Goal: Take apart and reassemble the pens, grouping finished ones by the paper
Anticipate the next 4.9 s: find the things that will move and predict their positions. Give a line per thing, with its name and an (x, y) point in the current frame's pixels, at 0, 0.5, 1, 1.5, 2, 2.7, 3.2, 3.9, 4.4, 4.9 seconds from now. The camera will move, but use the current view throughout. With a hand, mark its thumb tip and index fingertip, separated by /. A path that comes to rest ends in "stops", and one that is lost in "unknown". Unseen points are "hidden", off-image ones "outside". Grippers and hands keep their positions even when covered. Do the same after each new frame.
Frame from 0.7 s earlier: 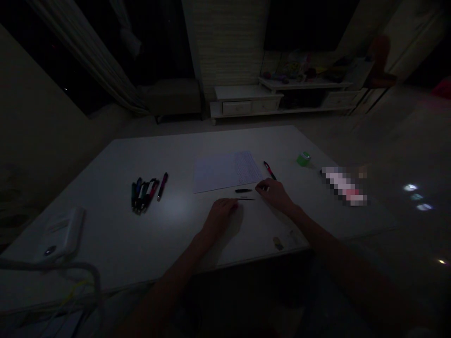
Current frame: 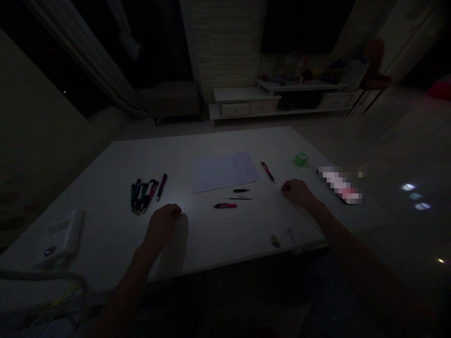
red click pen (barrel): (225, 206) (225, 206) (231, 206) (218, 199) (223, 202) hidden hidden hidden hidden hidden
thin ink refill: (240, 198) (240, 198) (238, 198) (237, 195) (235, 198) (235, 201) (229, 196) (230, 197) (231, 203) (227, 198)
left hand: (180, 213)/(181, 215) (191, 211)/(193, 210) (231, 208)/(231, 205) (218, 198)/(220, 199) (224, 203)/(225, 202) (229, 208)/(231, 206) (222, 203)/(224, 204) (221, 205)/(222, 206) (225, 210)/(227, 210) (220, 205)/(221, 207)
right hand: (285, 192)/(282, 191) (272, 195)/(271, 195) (246, 201)/(247, 199) (251, 196)/(249, 197) (246, 199)/(244, 199) (244, 200)/(242, 200) (247, 193)/(247, 191) (242, 195)/(239, 195) (237, 203)/(234, 199) (241, 191)/(242, 189)

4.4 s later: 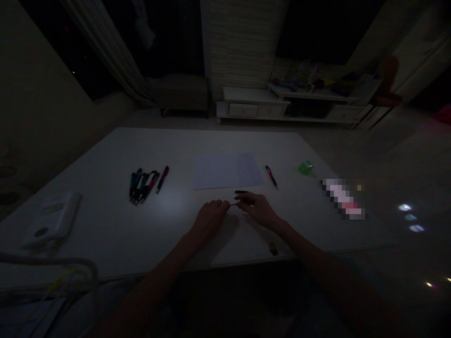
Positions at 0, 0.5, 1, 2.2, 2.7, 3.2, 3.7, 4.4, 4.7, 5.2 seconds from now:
black pen grip section: (241, 192) (242, 192) (247, 194) (237, 208) (236, 205) (235, 203) (235, 204) (235, 206) (236, 207) (239, 209)
left hand: (226, 210)/(227, 211) (220, 204)/(221, 207) (219, 204)/(220, 206) (231, 212)/(232, 204) (230, 211)/(230, 207) (228, 209)/(227, 206) (229, 210)/(228, 206) (229, 210)/(227, 209) (231, 212)/(228, 209) (229, 213)/(232, 205)
right hand: (239, 205)/(236, 200) (243, 193)/(244, 191) (247, 197)/(248, 195) (235, 209)/(236, 209) (238, 203)/(239, 212) (239, 199)/(243, 212) (239, 200)/(243, 214) (238, 201)/(242, 217) (238, 200)/(244, 217) (234, 214)/(236, 217)

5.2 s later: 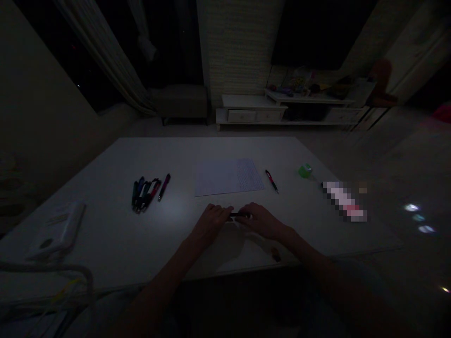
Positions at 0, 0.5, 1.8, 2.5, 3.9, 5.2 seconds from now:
red click pen (barrel): (232, 215) (265, 187) (291, 178) (268, 188) (278, 171) (274, 179)
black pen grip section: (240, 215) (254, 201) (272, 197) (251, 193) hidden hidden
white sheet of paper: (228, 177) (228, 177) (235, 190) (234, 185) stops
left hand: (230, 219)/(233, 211) (223, 208)/(224, 194) (227, 223)/(231, 212) (228, 223)/(232, 212) (223, 215)/(227, 205) (151, 202)/(150, 200)
right hand: (235, 219)/(238, 223) (256, 198)/(255, 197) (295, 169)/(290, 186) (251, 189)/(249, 193) (277, 177)/(280, 167) (285, 176)/(283, 176)

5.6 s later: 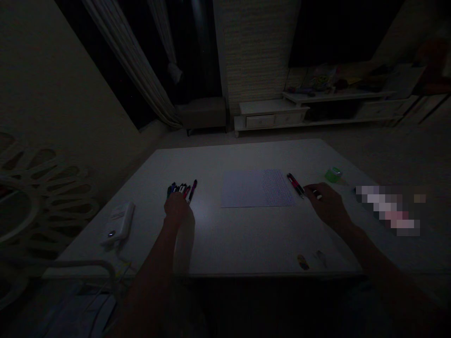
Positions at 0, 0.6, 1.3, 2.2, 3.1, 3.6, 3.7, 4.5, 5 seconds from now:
red click pen (barrel): (186, 192) (245, 200) (258, 210) (254, 217) (254, 213) (253, 213) (253, 213) (252, 211) (247, 210)
black pen grip section: hidden (273, 214) (274, 207) (266, 211) (262, 210) (263, 212) (263, 211) (264, 209) (271, 205)
left hand: (185, 201)/(183, 201) (250, 206)/(250, 209) (256, 216)/(257, 212) (258, 216)/(259, 224) (252, 217)/(252, 217) (253, 217)/(252, 217) (253, 217)/(252, 217) (254, 217)/(254, 213) (248, 214)/(250, 211)
right hand: (306, 189)/(305, 190) (261, 216)/(258, 211) (268, 202)/(269, 219) (266, 203)/(270, 220) (262, 209)/(262, 213) (263, 208)/(264, 214) (263, 208)/(264, 212) (265, 208)/(265, 209) (275, 203)/(275, 201)

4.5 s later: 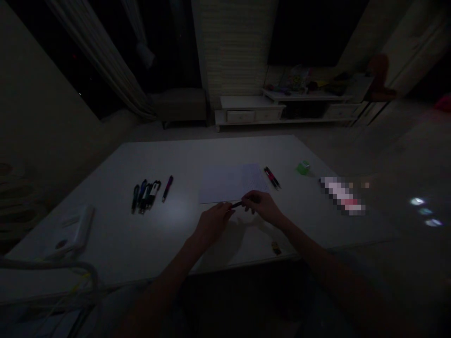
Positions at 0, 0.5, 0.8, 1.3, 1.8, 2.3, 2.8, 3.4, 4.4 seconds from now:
red click pen (barrel): (230, 207) (226, 206) (219, 210) (220, 208) hidden hidden hidden (234, 211) (233, 214)
thin ink refill: hidden (233, 203) (232, 203) (232, 201) (237, 205) (235, 205) (239, 211) (243, 200) (245, 201)
black pen grip section: (237, 204) (244, 199) (252, 201) (243, 193) stops
left hand: (232, 213)/(233, 209) (226, 209)/(229, 207) (221, 211)/(224, 209) (220, 209)/(223, 206) (228, 212)/(231, 211) (223, 212)/(226, 211) (230, 216)/(231, 218) (233, 214)/(238, 208) (186, 214)/(188, 215)
right hand: (243, 202)/(243, 204) (252, 197)/(253, 195) (259, 200)/(259, 198) (250, 193)/(249, 191) (245, 202)/(246, 208) (247, 203)/(247, 201) (247, 210)/(247, 211) (254, 199)/(253, 197) (291, 204)/(287, 203)

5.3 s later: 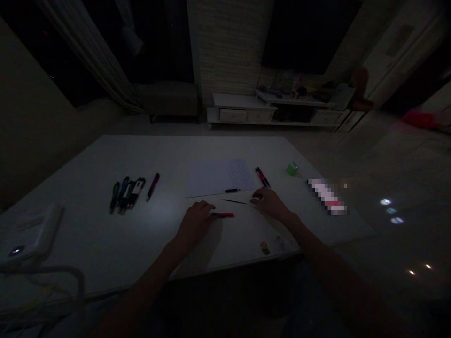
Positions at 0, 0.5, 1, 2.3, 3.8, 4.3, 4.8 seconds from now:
red click pen (barrel): (223, 215) (216, 204) (213, 204) (214, 206) hidden hidden hidden
thin ink refill: (235, 201) (233, 201) (231, 203) (224, 199) (227, 202) (228, 202) (227, 209)
left hand: (214, 217)/(216, 210) (218, 205)/(218, 204) (217, 204)/(216, 204) (217, 206)/(219, 208) (219, 209)/(220, 209) (219, 208)/(219, 210) (223, 213)/(223, 212)
right hand: (253, 201)/(254, 198) (241, 202)/(240, 203) (242, 203)/(238, 203) (240, 193)/(240, 193) (237, 201)/(235, 201) (237, 200)/(236, 200) (231, 210)/(229, 204)

